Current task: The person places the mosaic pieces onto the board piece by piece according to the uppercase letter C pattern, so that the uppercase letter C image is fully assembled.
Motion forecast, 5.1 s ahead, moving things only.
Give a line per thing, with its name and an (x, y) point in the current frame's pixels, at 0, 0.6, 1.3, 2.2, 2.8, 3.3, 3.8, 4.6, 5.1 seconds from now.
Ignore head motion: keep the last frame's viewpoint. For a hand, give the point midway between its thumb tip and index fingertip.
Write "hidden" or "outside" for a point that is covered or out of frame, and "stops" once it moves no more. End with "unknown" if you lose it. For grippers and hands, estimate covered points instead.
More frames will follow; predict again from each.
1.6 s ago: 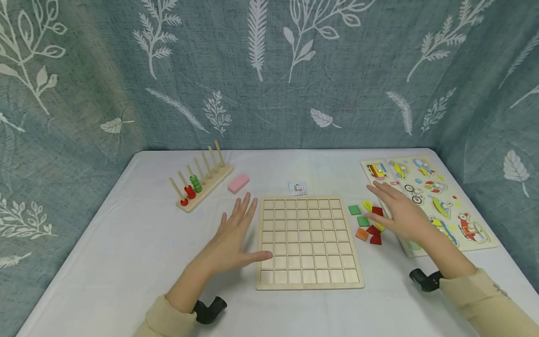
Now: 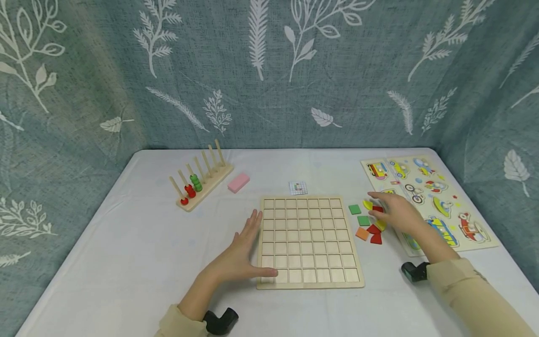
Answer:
yellow quarter-circle mosaic tile: (368, 205) (368, 205) (368, 205) (369, 205) (367, 205) (363, 205) (354, 207) (340, 208) (332, 209)
left hand: (259, 238) (260, 245) (260, 249) stops
right hand: (355, 202) (355, 204) (356, 205) (355, 205) (352, 205) (349, 205) (340, 207) (326, 208) (317, 208)

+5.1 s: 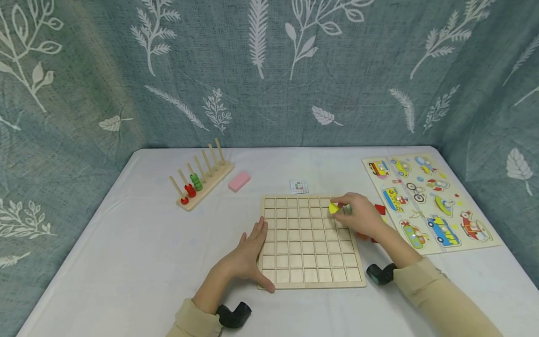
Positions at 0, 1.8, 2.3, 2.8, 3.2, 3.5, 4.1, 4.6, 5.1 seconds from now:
yellow quarter-circle mosaic tile: (333, 209) (300, 211) (298, 212) (296, 212) stops
right hand: (318, 207) (286, 212) (285, 212) (283, 212) (282, 210) (282, 210) (283, 211) (284, 210) (292, 207)

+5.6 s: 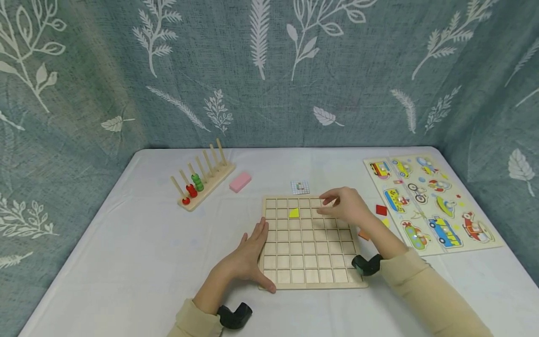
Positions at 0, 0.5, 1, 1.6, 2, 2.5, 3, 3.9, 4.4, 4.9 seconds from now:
right hand: (307, 204) (323, 202) (340, 203) (360, 206) (364, 207) (365, 208) (367, 208) (367, 207) (365, 207) (361, 206)

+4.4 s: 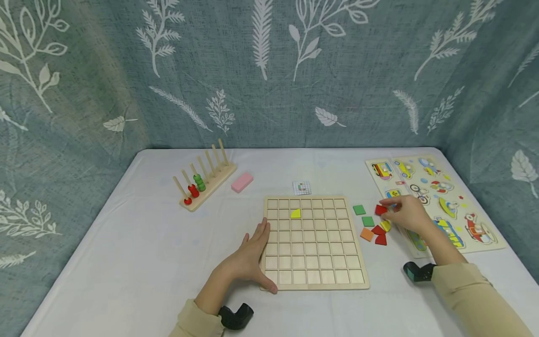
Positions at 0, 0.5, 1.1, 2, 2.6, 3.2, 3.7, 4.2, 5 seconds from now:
red square mosaic tile: (381, 210) (376, 208) (368, 208) (353, 209) (342, 211) (335, 210) (327, 210) (320, 211) (312, 214)
right hand: (367, 208) (363, 207) (354, 206) (341, 208) (330, 209) (321, 209) (313, 209) (307, 210) (299, 213)

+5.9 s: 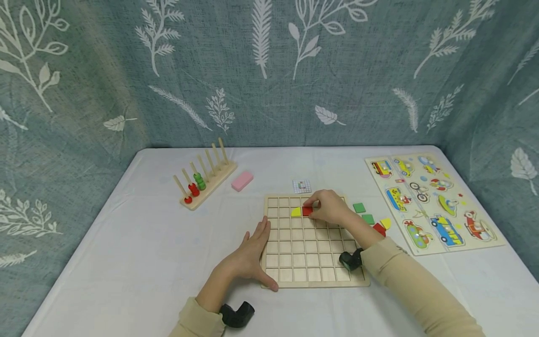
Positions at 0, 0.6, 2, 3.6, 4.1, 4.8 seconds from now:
right hand: (295, 210) (296, 208) (324, 203) (362, 211) (369, 217) (372, 221)

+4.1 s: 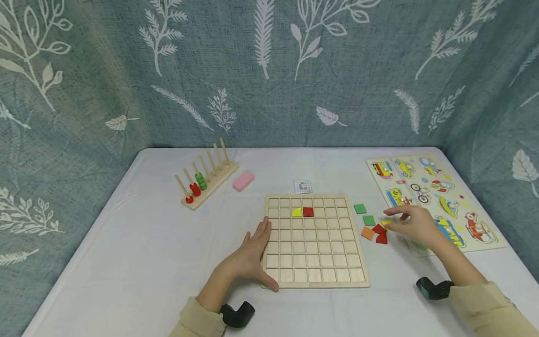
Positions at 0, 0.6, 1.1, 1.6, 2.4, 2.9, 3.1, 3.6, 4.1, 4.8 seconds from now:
yellow quarter-circle mosaic tile: (386, 223) (386, 223) (386, 223) (387, 224) (387, 223) (385, 222) (384, 221) (377, 217) (368, 213) (358, 212)
right hand: (370, 218) (373, 222) (373, 222) (372, 222) (371, 222) (371, 221) (370, 220) (364, 217) (354, 213) (345, 211)

